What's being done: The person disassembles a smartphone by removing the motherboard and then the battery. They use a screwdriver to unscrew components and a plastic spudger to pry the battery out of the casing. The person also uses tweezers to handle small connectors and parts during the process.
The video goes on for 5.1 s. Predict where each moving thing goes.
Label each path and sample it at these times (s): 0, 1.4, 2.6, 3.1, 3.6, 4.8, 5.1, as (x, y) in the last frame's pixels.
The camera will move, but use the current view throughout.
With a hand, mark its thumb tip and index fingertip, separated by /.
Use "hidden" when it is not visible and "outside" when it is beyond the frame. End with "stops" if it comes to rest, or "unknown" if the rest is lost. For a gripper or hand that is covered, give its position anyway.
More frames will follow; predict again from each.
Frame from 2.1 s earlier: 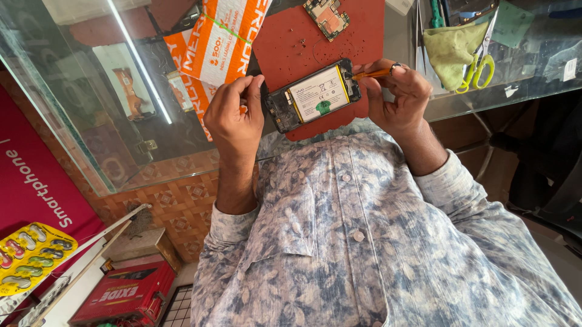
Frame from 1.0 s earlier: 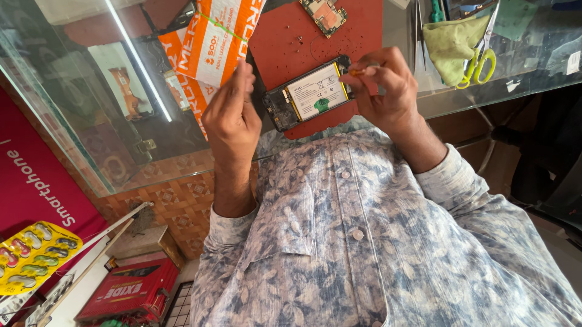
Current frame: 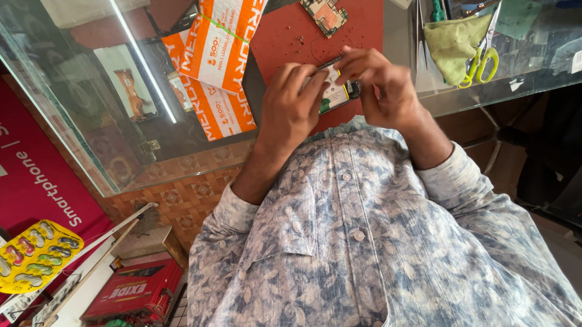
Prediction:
orange screwdriver: hidden (398, 57) (393, 47) (390, 53) (395, 51) (389, 64) (345, 30)
black speaker module: (351, 86) (351, 86) (351, 86) (351, 86) (351, 86) (368, 67) (317, 39)
left hand: (324, 82)/(322, 71) (352, 106)/(331, 60) (361, 100)/(340, 49) (364, 107)/(342, 58) (358, 94)/(338, 58) (358, 115)/(326, 63) (277, 66)/(274, 51)
right hand: (354, 77)/(366, 64) (385, 63)/(432, 38) (381, 52)/(415, 19) (380, 58)/(407, 23) (382, 55)/(422, 21) (366, 72)/(373, 75) (324, 41)/(329, 45)

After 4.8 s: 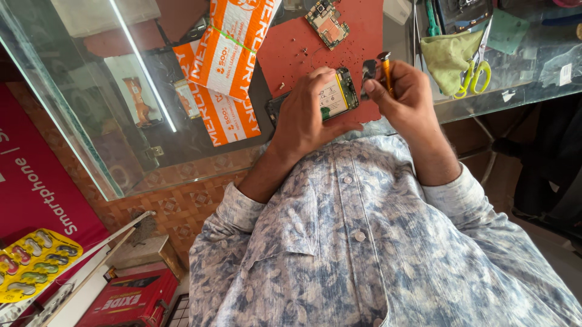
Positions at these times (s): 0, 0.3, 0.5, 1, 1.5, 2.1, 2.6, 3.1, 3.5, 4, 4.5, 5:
smartphone chassis: (314, 98) (314, 102) (314, 102) (314, 102) (314, 102) (314, 102) (314, 102) (320, 105) (322, 94) (291, 87) (297, 91) (295, 91)
orange screwdriver: (387, 74) (346, 43) (329, 30) (332, 18) (318, 24) (316, 29) (416, 34) (404, 52) stops
black speaker module: (368, 77) (320, 50) (306, 39) (308, 30) (302, 38) (298, 47) (292, 24) stops
white phone battery: (331, 96) (331, 96) (331, 96) (331, 96) (331, 96) (331, 96) (331, 96) (330, 103) (334, 95) (303, 94) stops
green charging board with orange flex cable: hidden (350, 93) (350, 93) (350, 93) (350, 93) (350, 93) (350, 93) (348, 93) (369, 98) (331, 105) (328, 111) (324, 117)
left hand: (358, 123)/(328, 73) (281, 75)/(278, 62) (271, 77)/(268, 65) (277, 77)/(274, 67) (273, 76)/(273, 69) (293, 74)/(289, 60) (292, 51)/(286, 27) (340, 122)/(315, 83) (309, 108)/(260, 61) (264, 78)/(277, 83) (266, 95)/(249, 69) (265, 72)/(283, 48)
right hand: (365, 83)/(372, 85) (325, 53)/(330, 57) (312, 39)/(320, 40) (315, 30)/(322, 29) (309, 35)/(318, 34) (304, 41)/(321, 39) (414, 46)/(421, 34) (352, 93)/(357, 80) (363, 87)/(361, 71) (320, 116)/(326, 86) (305, 129)/(311, 110) (300, 126)/(320, 121)

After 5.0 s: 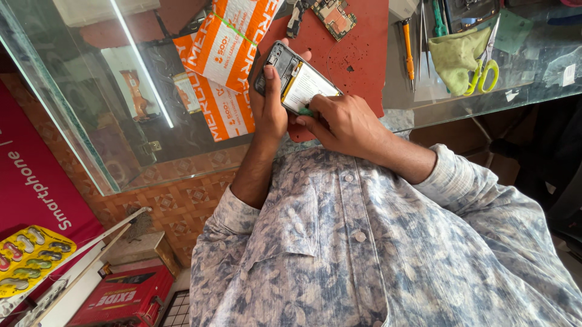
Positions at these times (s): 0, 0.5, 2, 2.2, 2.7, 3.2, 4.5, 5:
smartphone chassis: (296, 86) (291, 90) (282, 93) (283, 88) (293, 88) (279, 81) stops
white phone battery: (308, 91) (310, 85) (370, 20) stops
metal tweezers: (424, 42) (424, 42) (424, 42) (424, 42) (423, 34) (454, 31) (408, 135) (379, 146)
green charging board with orange flex cable: (326, 114) (323, 120) (326, 106) (328, 102) (339, 101) (318, 119) (322, 120) (315, 119)
left hand: (267, 67)/(285, 43) (258, 66)/(287, 52) (238, 77)/(257, 50) (274, 97)/(266, 48) (282, 107)/(277, 49) (238, 91)/(283, 49) (240, 86)/(282, 48) (250, 80)/(285, 45)
right hand: (301, 122)/(321, 118) (335, 94)/(346, 101) (341, 98)/(333, 82) (344, 90)/(339, 79) (429, 51)/(435, 47) (429, 45)/(430, 33) (374, 132)/(393, 121) (356, 130)/(367, 131)

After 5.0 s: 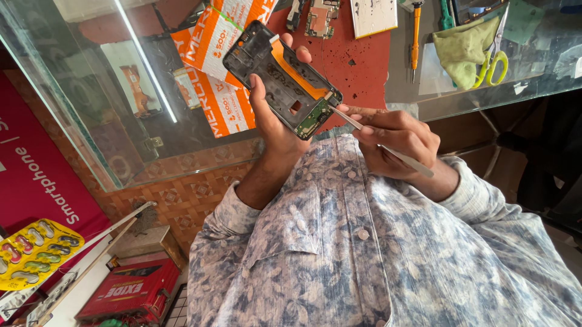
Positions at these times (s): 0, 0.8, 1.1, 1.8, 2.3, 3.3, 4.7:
smartphone chassis: (282, 80) (282, 81) (301, 99) (280, 92) (294, 101) (314, 101) (293, 108)
metal tweezers: (382, 142) (392, 50) (368, 63) outside (455, 14) (463, 59) (456, 56)
green charging board with orange flex cable: (316, 114) (328, 95) (329, 85) (396, 15) (317, 59) stops
left hand: (251, 74)/(286, 38) (305, 92)/(271, 44) (320, 98)/(291, 56) (293, 93)/(290, 74) (295, 106)/(289, 76) (332, 109)/(341, 90) (307, 102)/(331, 77)
right hand: (359, 125)/(370, 126) (377, 64)/(371, 65) (334, 85)/(345, 76) outside/(413, 3) outside (440, 59)/(450, 46) (433, 53)/(441, 44)

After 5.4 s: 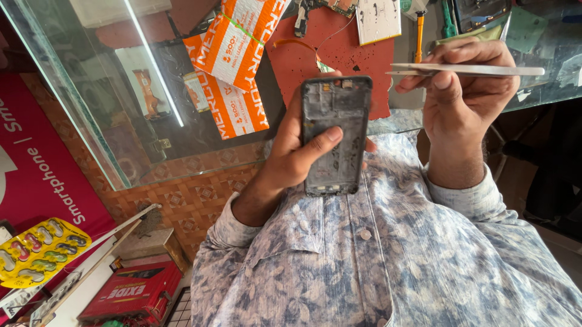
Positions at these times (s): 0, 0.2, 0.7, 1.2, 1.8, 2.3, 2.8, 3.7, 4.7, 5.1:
smartphone chassis: (336, 135) (342, 144) (344, 145) (344, 151) (344, 153) (340, 155) (337, 148) (353, 128) (372, 113) (356, 114)
metal tweezers: (466, 70) (463, 81) (458, 99) (448, 108) (439, 92) (425, 97) (423, 92) (396, 76) (436, 68) (419, 74)
left hand: (337, 132)/(337, 78) (343, 140)/(344, 93) (347, 143)/(338, 96) (348, 146)/(335, 87) (347, 146)/(333, 85) (347, 137)/(335, 110) (347, 119)/(332, 97) (294, 48)/(291, 44) (324, 74)/(332, 56) (348, 117)/(351, 90)
right hand: (446, 74)/(452, 55) (446, 86)/(451, 65) (431, 103)/(442, 87) (414, 107)/(427, 94) (413, 98)/(424, 89) (403, 107)/(410, 97) (398, 101)/(405, 90) (380, 78)/(386, 72) (417, 65)/(427, 59) (398, 69)/(411, 65)

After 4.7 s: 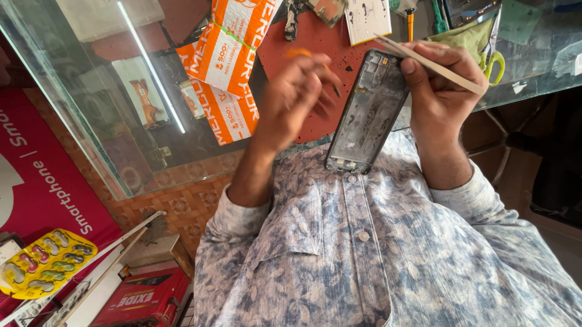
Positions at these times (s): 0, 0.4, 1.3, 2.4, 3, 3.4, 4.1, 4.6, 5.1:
smartphone chassis: (367, 112) (352, 114) (315, 113) (307, 116) (306, 117) (302, 119) (305, 122) (308, 122) (313, 126)
metal tweezers: (429, 64) (412, 71) (393, 147) (389, 155) (383, 156) (394, 155) (385, 149) (387, 151) (394, 154)
left hand: (317, 76)/(324, 57) (343, 118)/(345, 90) (291, 100)/(295, 65) (300, 121)/(281, 85) (288, 120)/(282, 90) (298, 129)/(275, 96) (286, 131)/(280, 99) (290, 134)/(283, 99) (289, 138)/(286, 98)
right hand: (409, 62)/(420, 55) (390, 67)/(403, 62) (373, 141)/(389, 134) (366, 147)/(384, 154) (362, 144)/(377, 150) (372, 144)/(394, 157) (368, 142)/(379, 145) (369, 145)/(383, 147) (378, 150)/(388, 149)

